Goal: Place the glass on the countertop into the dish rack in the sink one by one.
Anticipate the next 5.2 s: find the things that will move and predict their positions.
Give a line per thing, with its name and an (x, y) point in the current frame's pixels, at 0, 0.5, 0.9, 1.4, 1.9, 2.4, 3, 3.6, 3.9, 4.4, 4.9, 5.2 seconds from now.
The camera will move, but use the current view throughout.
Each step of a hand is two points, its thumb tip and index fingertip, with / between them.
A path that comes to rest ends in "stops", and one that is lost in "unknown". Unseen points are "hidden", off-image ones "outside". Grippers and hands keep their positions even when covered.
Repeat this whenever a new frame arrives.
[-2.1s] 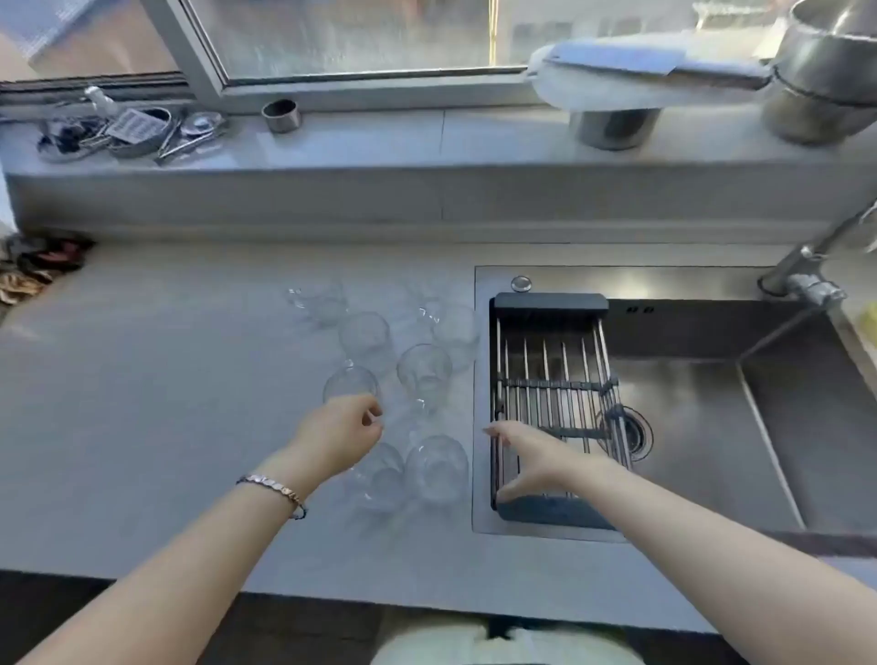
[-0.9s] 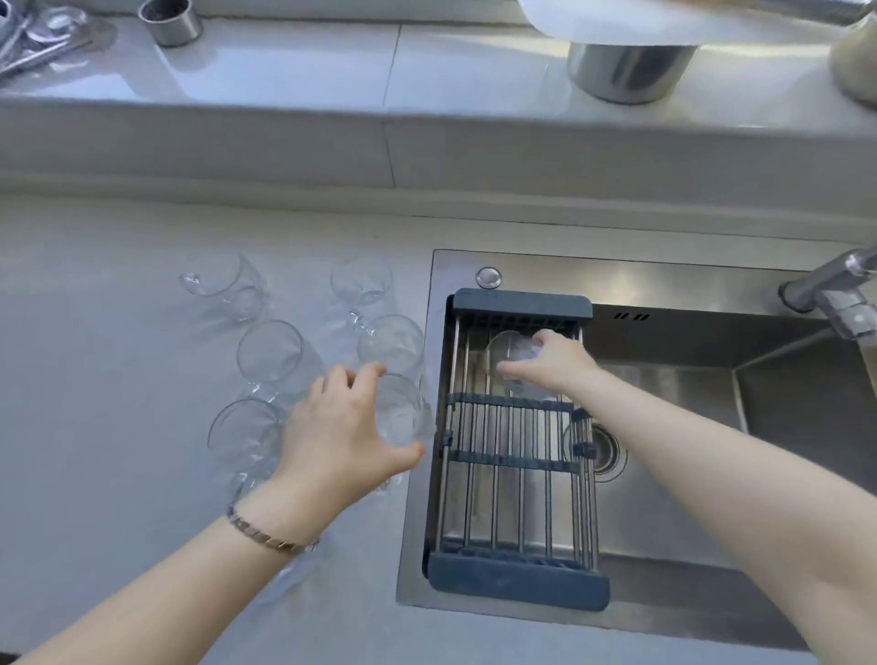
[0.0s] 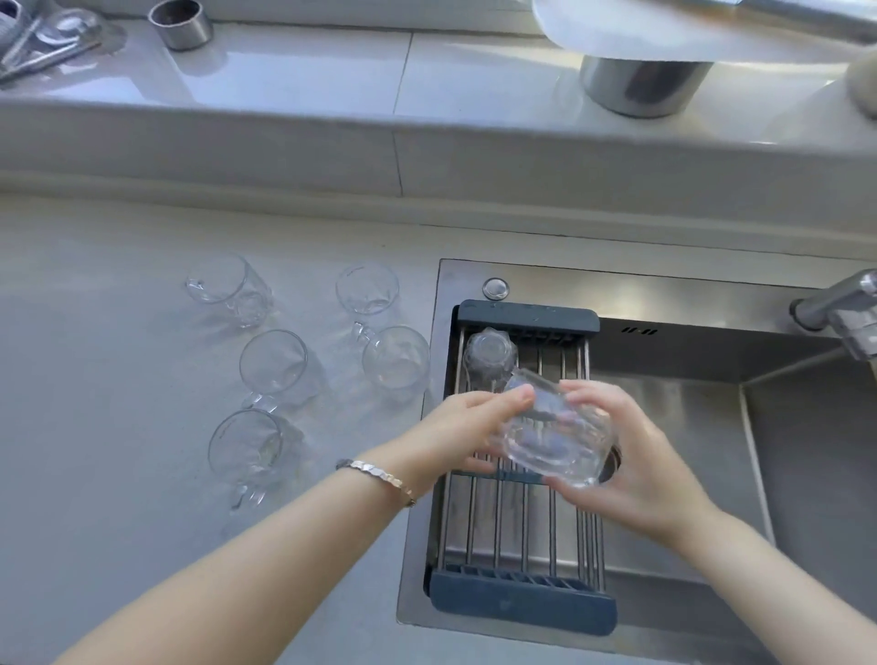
clear glass mug: (555, 431) (549, 365) (557, 357) stops
clear glass mug: (396, 359) (396, 359) (402, 359) (330, 372) (376, 416) (379, 426) (521, 463) (548, 412) stops
clear glass mug: (367, 293) (367, 293) (367, 293) (371, 295) (522, 462) (499, 426) (484, 398) stops
clear glass mug: (277, 366) (277, 366) (277, 366) (277, 366) (277, 366) (277, 366) (277, 366) (277, 366) (277, 366) (278, 368) (439, 432) (543, 522)
clear glass mug: (251, 448) (251, 448) (251, 448) (251, 448) (251, 448) (251, 448) (251, 448) (251, 448) (251, 448) (254, 444) (272, 434) (351, 458)
left hand: (534, 396)/(530, 409) (419, 386)/(414, 338) (422, 388)/(391, 317) (355, 402)/(313, 321) (405, 456)/(371, 365) (398, 461)/(371, 371) (519, 437)/(491, 427) (473, 426)/(497, 386) (451, 421)/(459, 377) (279, 469)/(235, 402) (297, 467)/(252, 393) (382, 498)/(336, 406)
right hand: (546, 480)/(552, 397) (527, 380)/(568, 348) (503, 376)/(505, 322) (348, 328)/(381, 277) (504, 484)/(519, 437) (477, 401)/(496, 426) (501, 540)/(536, 442) (541, 433)/(552, 381) (528, 445)/(532, 399) (279, 413)/(301, 325) (405, 457)/(446, 383) (526, 492)/(551, 497)

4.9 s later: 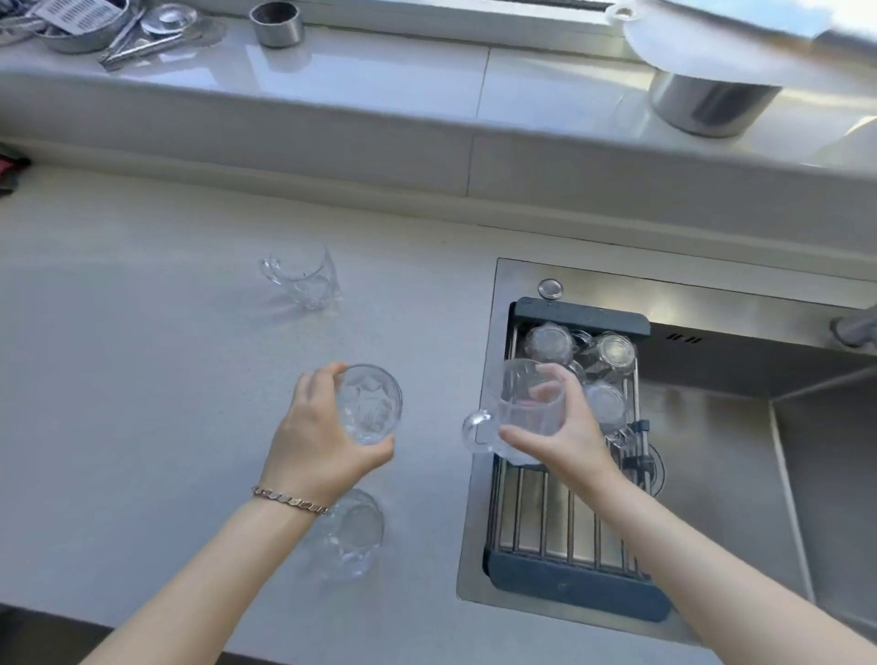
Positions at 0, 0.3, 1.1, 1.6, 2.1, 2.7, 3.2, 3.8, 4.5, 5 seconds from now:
clear glass mug: (529, 410) (612, 508) (561, 459) stops
clear glass mug: (367, 403) (445, 424) (479, 464) (666, 493) (605, 467) (618, 465) stops
clear glass mug: (304, 278) (304, 278) (304, 278) (304, 278) (304, 278) (304, 278) (304, 278) (381, 348) (583, 549) (553, 529)
clear glass mug: (345, 532) (345, 532) (345, 532) (345, 532) (345, 532) (364, 527) (245, 376) (266, 391) (481, 511) (464, 532)
left hand: (388, 436)/(347, 364) (480, 466)/(435, 379) (515, 491)/(464, 414) (624, 430)/(614, 466) (523, 536)/(543, 470) (395, 556)/(371, 470) (275, 396)/(253, 332) (293, 406)/(280, 346) (493, 529)/(486, 446) (483, 543)/(475, 461)
right hand: (494, 432)/(529, 367) (595, 479)/(614, 488) (586, 491)/(599, 445) (650, 522)/(687, 453) (591, 486)/(627, 445) (503, 501)/(494, 475) (317, 333)/(357, 276) (350, 372)/(387, 318) (555, 509)/(577, 516) (533, 499)/(552, 503)

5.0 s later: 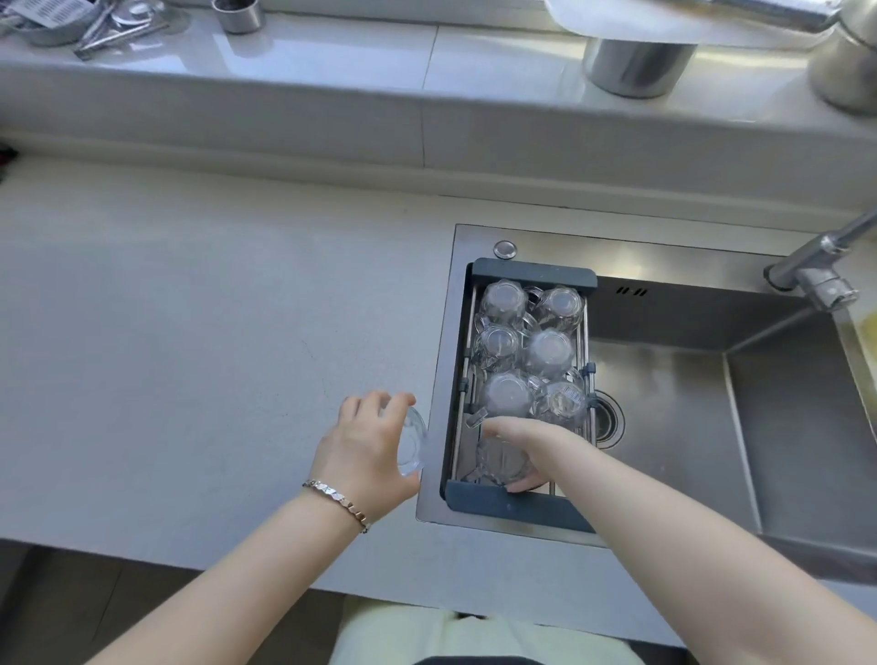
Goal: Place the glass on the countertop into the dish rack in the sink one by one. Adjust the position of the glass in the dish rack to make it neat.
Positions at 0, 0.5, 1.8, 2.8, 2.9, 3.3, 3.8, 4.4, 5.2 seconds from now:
clear glass mug: (559, 308) (559, 308) (559, 308) (559, 308) (559, 308) (554, 305) (603, 282) (561, 300) (553, 308)
clear glass mug: (404, 441) (511, 457) (551, 447) (554, 463) stops
left hand: (421, 451)/(415, 385) (535, 450)/(499, 398) (504, 469)/(510, 422) (494, 338)/(501, 323) (491, 311)/(511, 292) (492, 311)/(530, 300) (505, 312)/(516, 281) (487, 310)/(514, 279) (487, 310)/(518, 274)
right hand: (479, 429)/(503, 438) (520, 527)/(530, 419) (521, 460)/(559, 421) (588, 339)/(591, 325) (569, 316)/(583, 293) (540, 319)/(556, 285) (587, 283)/(612, 254) (542, 274)/(588, 292) (544, 304)/(572, 314)

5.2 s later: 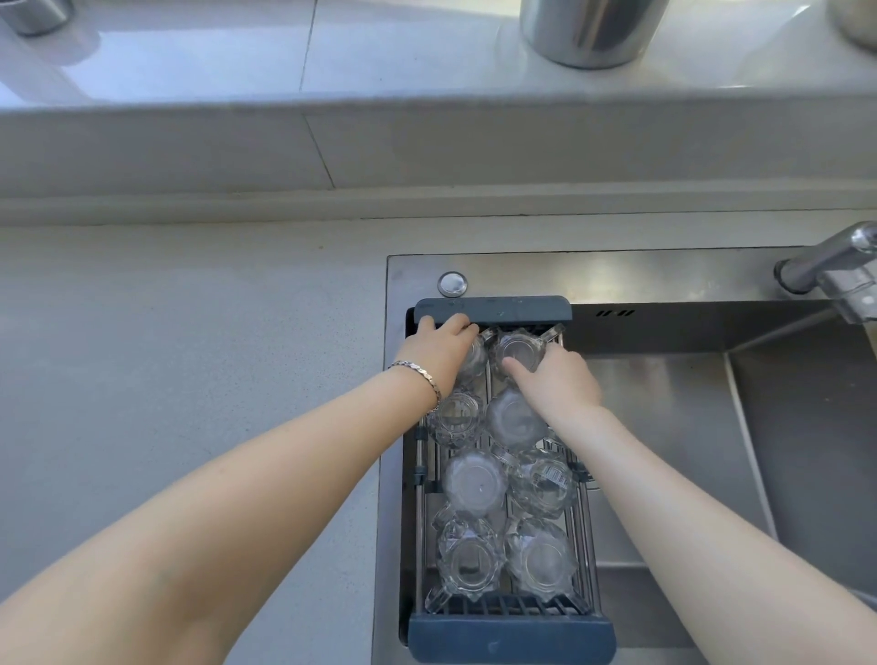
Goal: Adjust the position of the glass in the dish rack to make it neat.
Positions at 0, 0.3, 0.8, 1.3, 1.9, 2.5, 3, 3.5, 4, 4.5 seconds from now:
clear glass mug: (517, 418) (517, 418) (517, 418) (518, 411) (560, 415) (521, 424) (524, 413) stops
clear glass mug: (543, 483) (543, 483) (543, 483) (543, 483) (543, 483) (543, 483) (543, 483) (543, 483) (547, 484) (646, 540)
left hand: (438, 369)/(472, 315) (459, 369)/(472, 319) (461, 367)/(473, 315) (460, 437)/(482, 383) (444, 433)/(501, 414) (440, 428)/(482, 429) (455, 438)/(472, 379) (431, 433)/(453, 372) (428, 509)/(485, 499) (412, 493)/(486, 473)
right hand: (506, 356)/(544, 358) (510, 355)/(543, 343) (523, 354)/(544, 338) (495, 437)/(520, 383) (549, 452)/(559, 375) (543, 431)/(489, 400) (504, 431)/(540, 384) (531, 435)/(568, 396) (522, 508)/(550, 431) (635, 540)/(665, 490)

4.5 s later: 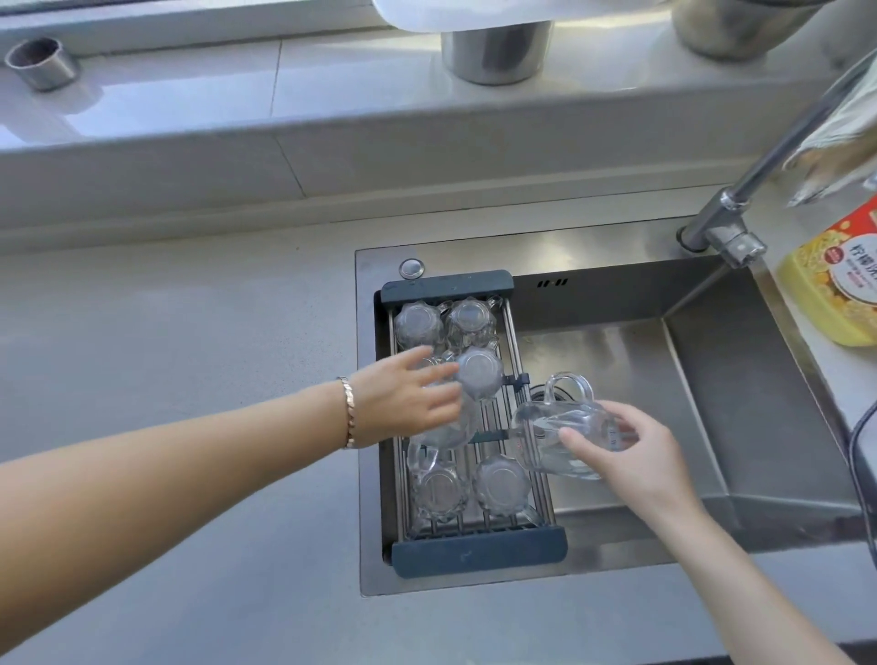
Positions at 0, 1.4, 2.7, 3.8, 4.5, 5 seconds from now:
clear glass mug: (444, 418) (433, 427) stops
clear glass mug: (570, 437) (487, 425) stops
clear glass mug: (502, 485) (502, 485) (495, 481) (498, 506) (495, 490) (493, 488)
left hand: (383, 425)/(441, 402) (447, 439)/(428, 384) (431, 476)/(454, 458) (463, 492)/(419, 468) (449, 505)/(424, 462) (448, 511)/(422, 453)
right hand: (559, 434)/(584, 400) (479, 440)/(509, 399) (470, 506)/(508, 447) (519, 534)/(468, 470) (501, 511)/(510, 451) (478, 510)/(505, 482)

